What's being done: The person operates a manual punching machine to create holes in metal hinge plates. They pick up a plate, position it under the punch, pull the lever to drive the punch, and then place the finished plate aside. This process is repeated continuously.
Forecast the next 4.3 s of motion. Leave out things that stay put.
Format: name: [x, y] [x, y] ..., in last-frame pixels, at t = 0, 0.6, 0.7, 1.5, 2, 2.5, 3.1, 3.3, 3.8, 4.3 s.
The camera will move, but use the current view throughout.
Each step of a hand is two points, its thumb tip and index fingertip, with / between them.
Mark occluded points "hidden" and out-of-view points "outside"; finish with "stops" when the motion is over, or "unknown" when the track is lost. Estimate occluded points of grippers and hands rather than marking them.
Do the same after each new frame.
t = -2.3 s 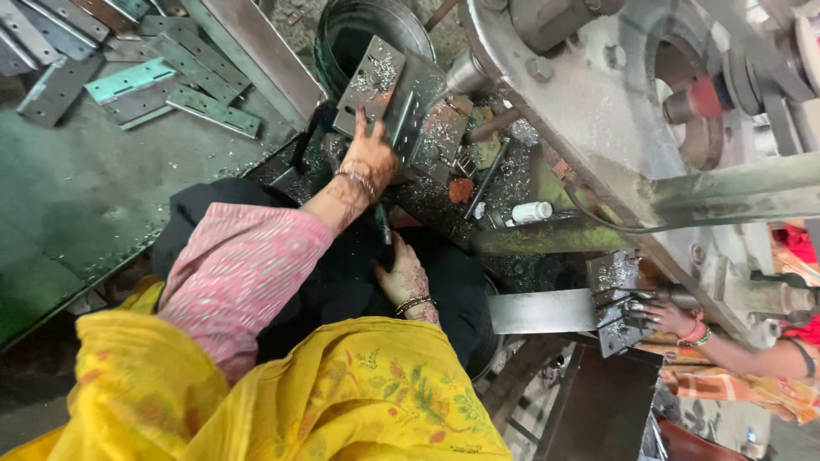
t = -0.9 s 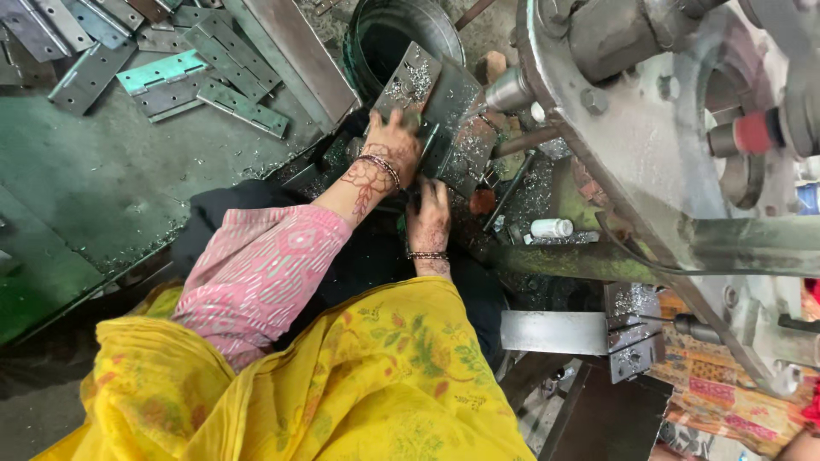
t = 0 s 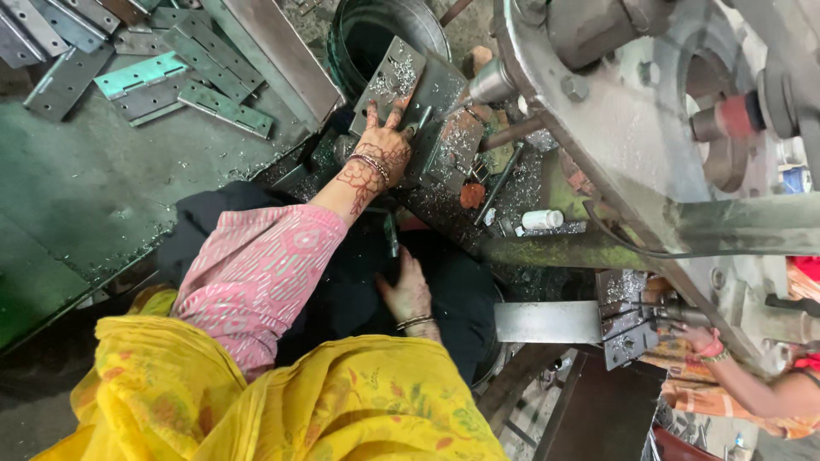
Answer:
dark steel hinge: [420, 125] [433, 125] [421, 127] [427, 106] [434, 99] [441, 85] [430, 87] stops
greenish steel hinge: [225, 110] [225, 110] [225, 110] [225, 110] [225, 110] [225, 110] [225, 110] [245, 123] [209, 154] [167, 150]
bent metal lever handle: [389, 228] [387, 240] [386, 234] [391, 229] [379, 241] [380, 241] [388, 221] stops
left hand: [399, 163]/[406, 151] [408, 169]/[412, 153] [400, 170]/[403, 155] [408, 148]/[409, 134] [410, 156]/[412, 136] [417, 137]/[417, 116] [294, 78]/[284, 74] [225, 115]/[226, 101] [193, 178]/[199, 152] [164, 156]/[146, 133]

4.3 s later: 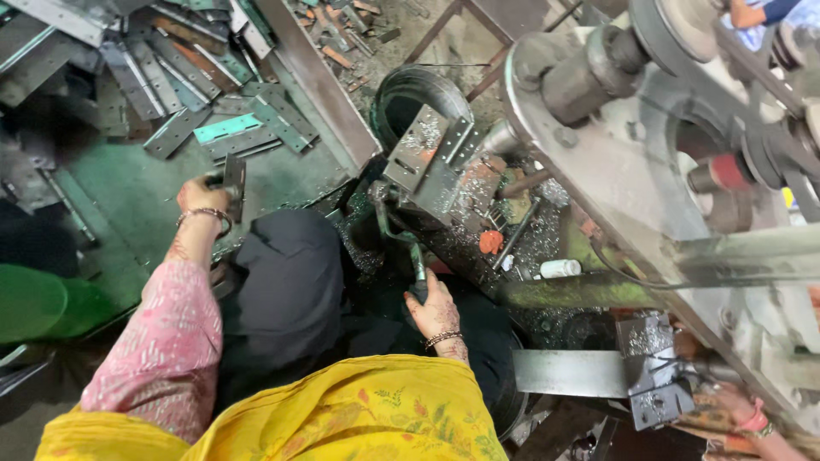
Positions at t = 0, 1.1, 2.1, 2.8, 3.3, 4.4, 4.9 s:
greenish steel hinge: [233, 187] [447, 156] [462, 143] [451, 163] [457, 160] [466, 151] [442, 184]
bent metal lever handle: [415, 254] [417, 258] [408, 270] [404, 273] [416, 268] [405, 279] [418, 267]
left hand: [230, 191]/[219, 173] [423, 212]/[437, 197] [437, 201]/[434, 187] [439, 209]/[431, 199] [443, 197]/[439, 192] [439, 187]/[446, 172] [417, 237]/[415, 226]
right hand: [406, 296]/[427, 267] [406, 299]/[426, 269] [391, 309]/[418, 279] [388, 307]/[414, 280] [406, 312]/[427, 279] [383, 313]/[410, 288] [406, 302]/[424, 274]

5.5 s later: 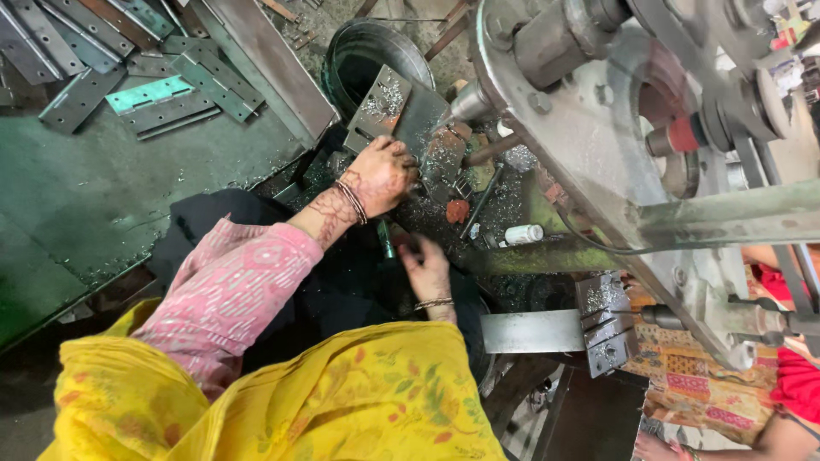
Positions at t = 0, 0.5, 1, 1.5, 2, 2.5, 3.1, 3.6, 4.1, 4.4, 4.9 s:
greenish steel hinge: [413, 179] [459, 187] [406, 156] [412, 148] [412, 147] [409, 147] [412, 127] [412, 126] [408, 128] [418, 133] [417, 118]
left hand: [398, 192]/[406, 177] [426, 153]/[444, 144] [380, 196]/[392, 171] [397, 173]/[403, 160] [391, 176]/[398, 168] [391, 177]/[393, 162] [395, 163]/[393, 153] [397, 164]/[394, 153] [398, 166]/[392, 154] [397, 165]/[393, 152] [401, 152]/[399, 149]
right hand: [403, 250]/[412, 231] [466, 209]/[479, 201] [386, 203]/[398, 172] [366, 284]/[393, 250] [383, 276]/[403, 243] [366, 281]/[392, 247] [359, 276]/[384, 245] [360, 277]/[385, 245] [378, 267]/[397, 234] [353, 281]/[379, 251] [368, 278]/[390, 248]

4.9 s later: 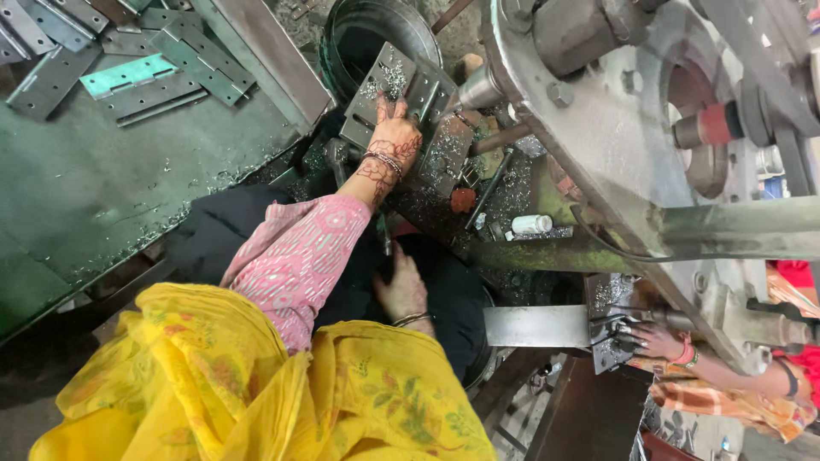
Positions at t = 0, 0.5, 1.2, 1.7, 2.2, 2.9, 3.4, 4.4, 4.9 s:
shiny teal-tinted hinge: [129, 83] [129, 83] [129, 83] [138, 74] [202, 128] [252, 112] [440, 116] [443, 107] [434, 96]
grey steel hinge: [160, 105] [160, 105] [160, 105] [160, 105] [212, 147] [217, 162] stops
bent metal lever handle: [383, 233] [386, 230] [381, 239] [384, 218] [386, 216] [386, 217] [390, 219] stops
left hand: [410, 140]/[408, 136] [404, 154]/[402, 138] [405, 125]/[407, 112] [162, 84]/[155, 64] [207, 162]/[194, 121] [230, 103]/[211, 59] [396, 189]/[404, 156] [402, 181]/[423, 170] [389, 168]/[395, 158]

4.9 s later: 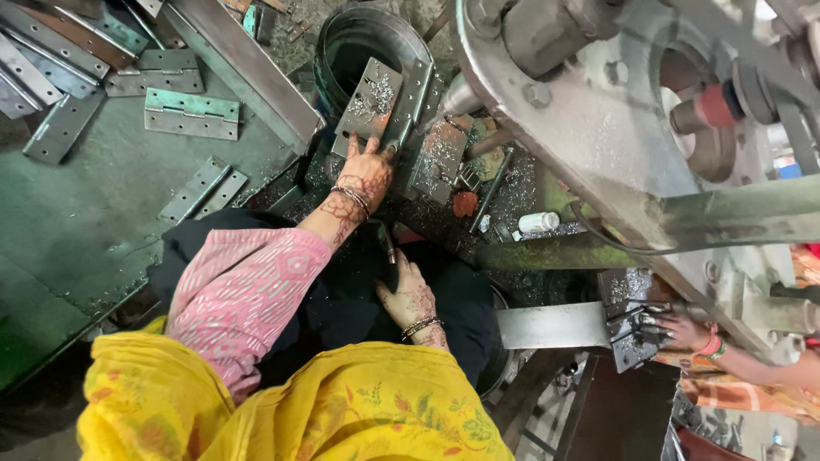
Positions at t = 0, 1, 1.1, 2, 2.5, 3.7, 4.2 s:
shiny teal-tinted hinge: [407, 109] [414, 100] [413, 100] [409, 141] [402, 125] [404, 101] [412, 102]
bent metal lever handle: [386, 238] [386, 239] [384, 246] [379, 265] [379, 245] [372, 255] [369, 255]
left hand: [380, 183]/[386, 172] [387, 179]/[388, 162] [391, 175]/[388, 159] [397, 181]/[391, 168] [392, 163]/[390, 155] [394, 152]/[397, 135] [397, 153]/[395, 138]
right hand: [377, 286]/[398, 248] [378, 291]/[400, 253] [376, 292]/[397, 255] [356, 296]/[380, 265] [376, 295]/[395, 257] [359, 297]/[383, 264] [353, 294]/[380, 262]

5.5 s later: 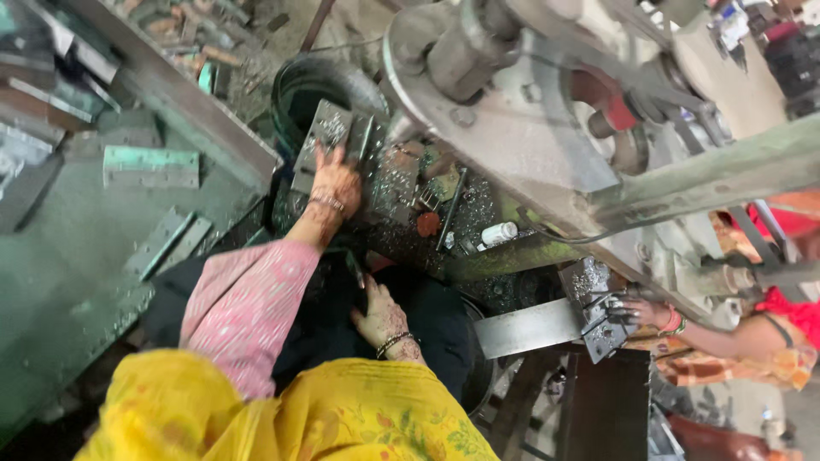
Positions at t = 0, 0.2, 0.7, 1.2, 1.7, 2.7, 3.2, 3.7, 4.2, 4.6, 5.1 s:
shiny teal-tinted hinge: [364, 143] [356, 164] [338, 179] [360, 218] [361, 209] [361, 179] [366, 158] [373, 153] [374, 150] [375, 138] [362, 148]
bent metal lever handle: [354, 264] [350, 261] [341, 262] [343, 261] [343, 261] [346, 283] [354, 276] [361, 264] [357, 277] [354, 285] [360, 270]
left hand: [352, 189]/[349, 185] [348, 210]/[341, 208] [320, 228]/[327, 211] [326, 205]/[328, 190] [331, 193]/[339, 167] [340, 217]/[342, 209] [354, 201]/[351, 191] [363, 188]/[361, 182] [361, 202]/[363, 183] [362, 195]/[361, 178] [326, 177]/[319, 160]
right hand: [353, 314]/[368, 274] [351, 311]/[366, 271] [341, 309]/[357, 270] [374, 249]/[390, 230] [368, 246]/[369, 227] [335, 327]/[358, 295] [346, 315]/[367, 280] [362, 314]/[376, 275] [350, 316]/[370, 280] [344, 321]/[364, 287] [359, 313]/[372, 277]

